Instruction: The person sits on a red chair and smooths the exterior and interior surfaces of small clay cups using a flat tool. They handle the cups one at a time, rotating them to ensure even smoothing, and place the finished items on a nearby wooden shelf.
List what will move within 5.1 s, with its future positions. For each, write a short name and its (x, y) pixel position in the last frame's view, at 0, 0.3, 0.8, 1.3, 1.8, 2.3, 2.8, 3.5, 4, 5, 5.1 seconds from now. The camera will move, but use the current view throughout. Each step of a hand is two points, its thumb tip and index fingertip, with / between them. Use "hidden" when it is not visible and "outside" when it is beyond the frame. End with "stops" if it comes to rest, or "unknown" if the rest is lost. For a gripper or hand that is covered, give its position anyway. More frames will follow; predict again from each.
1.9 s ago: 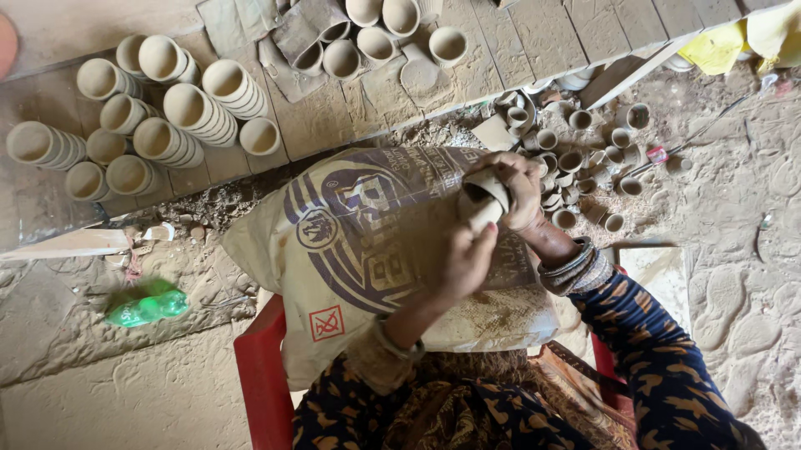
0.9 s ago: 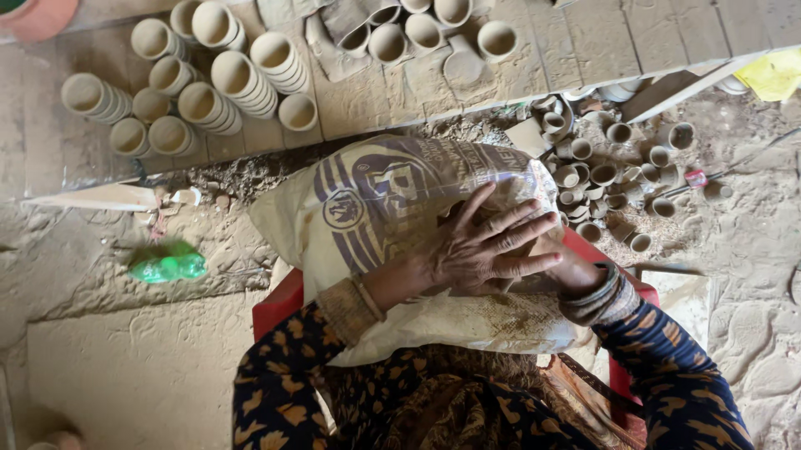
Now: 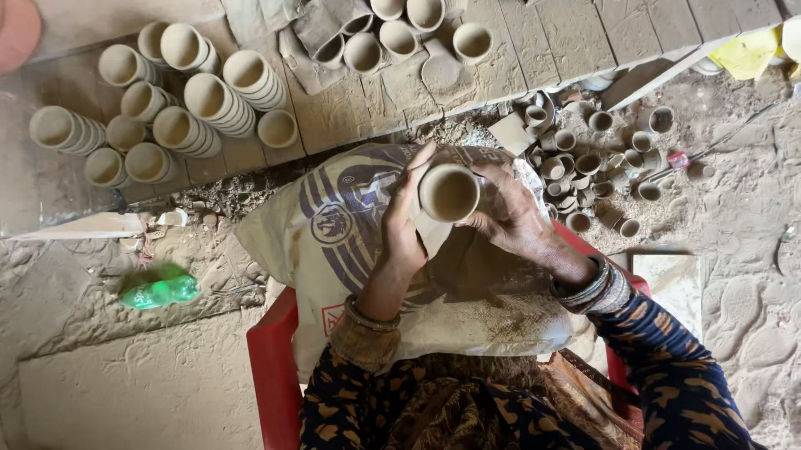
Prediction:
small ribbed clay cup: (449, 193) (471, 175) (489, 155) (476, 172) (426, 206) (413, 242) (421, 220) (470, 205) (477, 197) (470, 214) (468, 217)
flat beige sandpaper piece: (432, 225) (434, 196) (466, 196) (420, 197) (393, 186) (379, 203) (395, 185) (456, 233) (461, 225) (455, 231) (452, 226)
left hand: (403, 183)/(434, 149) (427, 173)/(442, 143) (438, 184)/(439, 141) (391, 195)/(398, 158) (373, 202)/(387, 161) (373, 218)/(376, 173) (377, 207)/(389, 166) (463, 225)/(446, 189) (464, 220)/(453, 190) (451, 216)/(445, 191) (451, 217)/(439, 192)
right hand: (461, 224)/(468, 171) (474, 205)/(469, 200) (505, 172)/(497, 164) (515, 171)/(494, 156) (438, 231)/(431, 216) (428, 255)/(418, 255) (430, 249)/(424, 236) (468, 231)/(468, 223) (478, 225)/(480, 218) (472, 241)/(470, 233) (474, 239)/(472, 235)

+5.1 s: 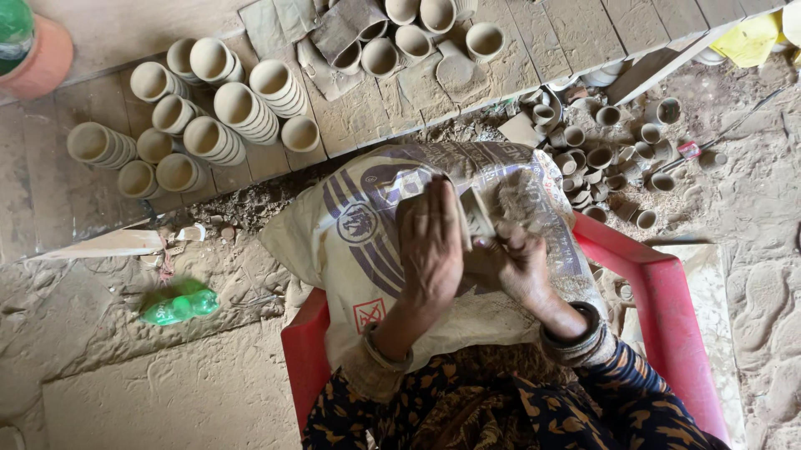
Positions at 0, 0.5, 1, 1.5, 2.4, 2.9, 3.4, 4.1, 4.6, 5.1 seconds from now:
small ribbed clay cup: (477, 215) (478, 211) (470, 215) (468, 222) (468, 236) (484, 228) (488, 236) (463, 237) (474, 227) (476, 224)
flat beige sandpaper piece: (462, 222) (469, 224) (440, 227) (446, 225) (439, 251) (468, 238) (481, 242) (439, 217) (416, 209) (475, 252)
left hand: (461, 215)/(449, 189) (456, 215)/(448, 191) (438, 226)/(418, 187) (467, 237)/(454, 202) (430, 222)/(450, 218) (473, 247)/(465, 212) (473, 240)/(463, 207) (444, 237)/(457, 220) (417, 237)/(421, 194) (476, 253)/(455, 213)
right hand: (484, 236)/(482, 232) (486, 234)/(481, 235) (483, 243)/(479, 232) (480, 249)/(476, 243) (485, 262)/(477, 242) (492, 247)/(484, 234) (490, 245)/(481, 244) (483, 256)/(474, 242) (490, 251)/(484, 233) (482, 250)/(476, 239)

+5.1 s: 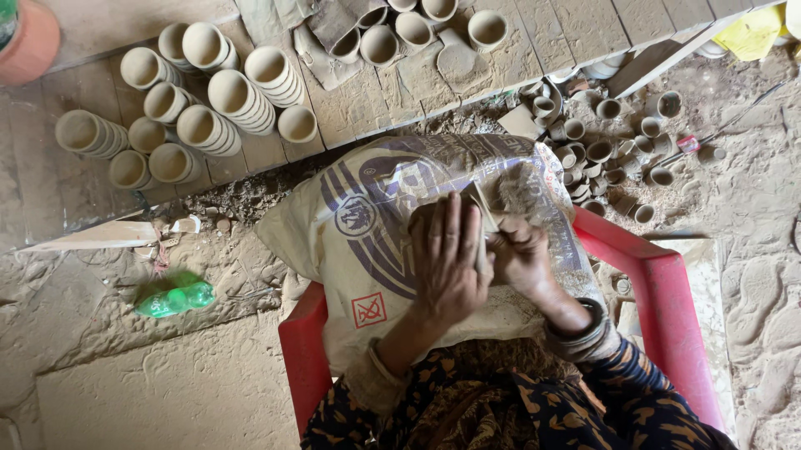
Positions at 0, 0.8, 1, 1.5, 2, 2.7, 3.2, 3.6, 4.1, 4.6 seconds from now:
small ribbed clay cup: (481, 209) (488, 198) (458, 239) (486, 195) (486, 200) (305, 111) (290, 116) stops
small patterned clay cup: (414, 30) (414, 30) (414, 30) (414, 30) (414, 30) (414, 30) (414, 30) (414, 30) (428, 60) (435, 102)
flat beige sandpaper piece: (478, 238) (449, 205) (444, 199) (415, 206) (479, 234) (303, 207) (297, 204) (292, 206) (296, 204) (298, 202)
left hand: (479, 239)/(459, 197) (465, 218)/(463, 191) (413, 198)/(444, 181) (388, 212)/(405, 181) (478, 215)/(458, 182) (278, 206)/(295, 191) (270, 197)/(293, 184) (262, 198)/(286, 185) (265, 200)/(286, 186) (267, 194)/(287, 180)
right hand: (484, 236)/(478, 225) (479, 228)/(468, 218) (469, 254)/(459, 252) (504, 224)/(500, 206) (489, 220)/(493, 228) (355, 143)/(332, 134) (347, 151)/(322, 137) (403, 80)/(412, 54) (458, 78)/(447, 72) (459, 103)/(435, 91)

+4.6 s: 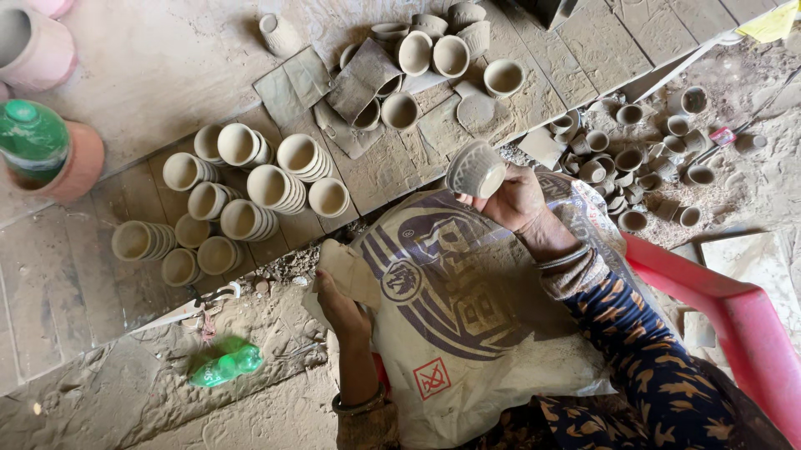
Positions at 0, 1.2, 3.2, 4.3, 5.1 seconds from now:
small patterned clay cup: (476, 171) (429, 294) hidden hidden hidden
flat beige sandpaper piece: (345, 275) (394, 258) hidden hidden hidden
left hand: (316, 274)/(331, 254) (372, 279)/(392, 249) (570, 285)/(569, 250) (519, 262)/(508, 233) (546, 267)/(534, 227)
right hand: (497, 164)/(468, 153) (446, 325)/(433, 261) (520, 256)/(511, 229) (537, 254)/(520, 243) (551, 249)/(526, 247)

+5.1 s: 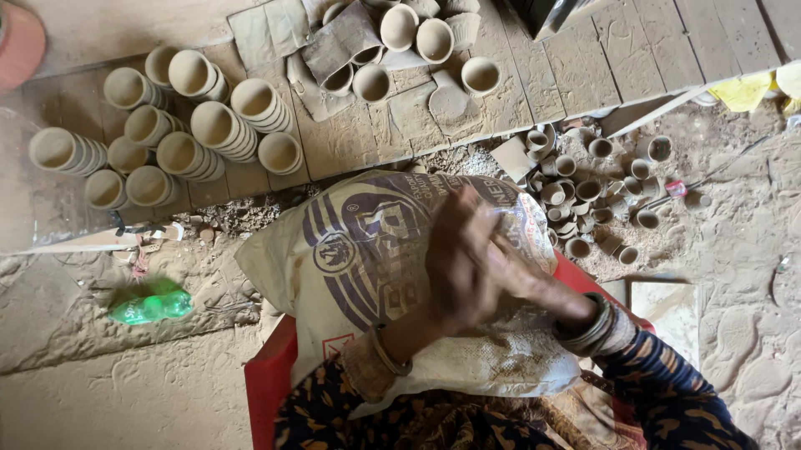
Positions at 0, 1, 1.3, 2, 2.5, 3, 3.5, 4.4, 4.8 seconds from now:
small patterned clay cup: hidden hidden (455, 274) (467, 266) (468, 267) (469, 269) (470, 270) (477, 233) (480, 215)
flat beige sandpaper piece: hidden hidden hidden hidden hidden hidden (479, 230) (449, 216) (438, 227)
left hand: (470, 246)/(470, 208) (514, 303)/(520, 262) (463, 205)/(485, 207) (454, 239)/(470, 222) (530, 306)/(530, 298) (453, 221)/(467, 213) (465, 200)/(486, 194) (408, 199)/(422, 182) (415, 218)/(428, 196)
right hand: (490, 241)/(470, 238) (491, 244)/(470, 259) (463, 267)/(462, 244) (465, 253)/(468, 243) (498, 264)/(480, 268) (487, 258)/(472, 251) (478, 264)/(476, 242) (483, 222)/(475, 194) (483, 237)/(480, 203)

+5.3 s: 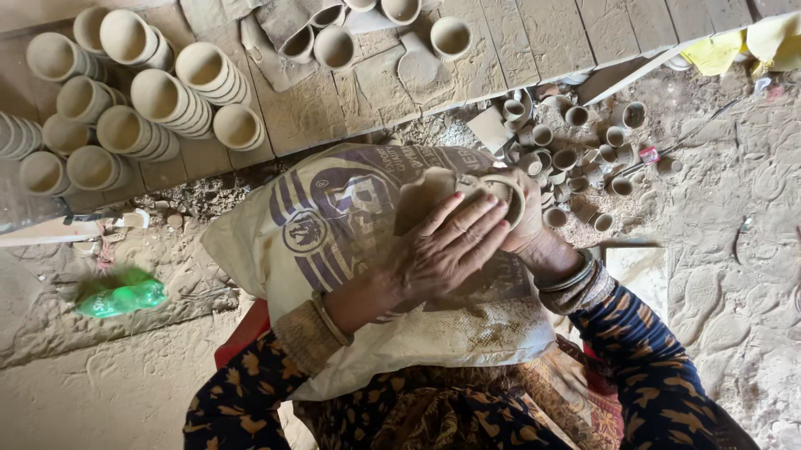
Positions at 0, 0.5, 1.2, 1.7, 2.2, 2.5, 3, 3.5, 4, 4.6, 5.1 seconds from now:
small patterned clay cup: (498, 200) (472, 211) (463, 221) (462, 216) (454, 208) (477, 214) (457, 198) (475, 212) (465, 189) (481, 183) (499, 201)
flat beige sandpaper piece: (423, 200) (470, 228) (402, 192) (452, 237) (399, 195) (472, 227) (450, 212) (464, 240) (450, 203) (476, 202) (390, 191)
left hand: (486, 222)/(509, 220) (459, 229)/(467, 210) (454, 214)/(461, 213) (465, 231)/(463, 211) (461, 236)/(459, 214) (477, 234)/(475, 209) (453, 209)/(449, 203) (474, 241)/(472, 213) (466, 213)/(469, 210) (476, 224)/(478, 208) (398, 209)/(393, 172)
right hand: (515, 165)/(477, 176) (477, 201)/(467, 181) (455, 200)/(447, 175) (467, 180)/(453, 175) (454, 192)/(440, 187) (482, 195)/(463, 186) (464, 188)/(452, 173) (475, 194)/(471, 182) (469, 185)/(457, 178) (471, 188)/(476, 164) (513, 181)/(473, 198)

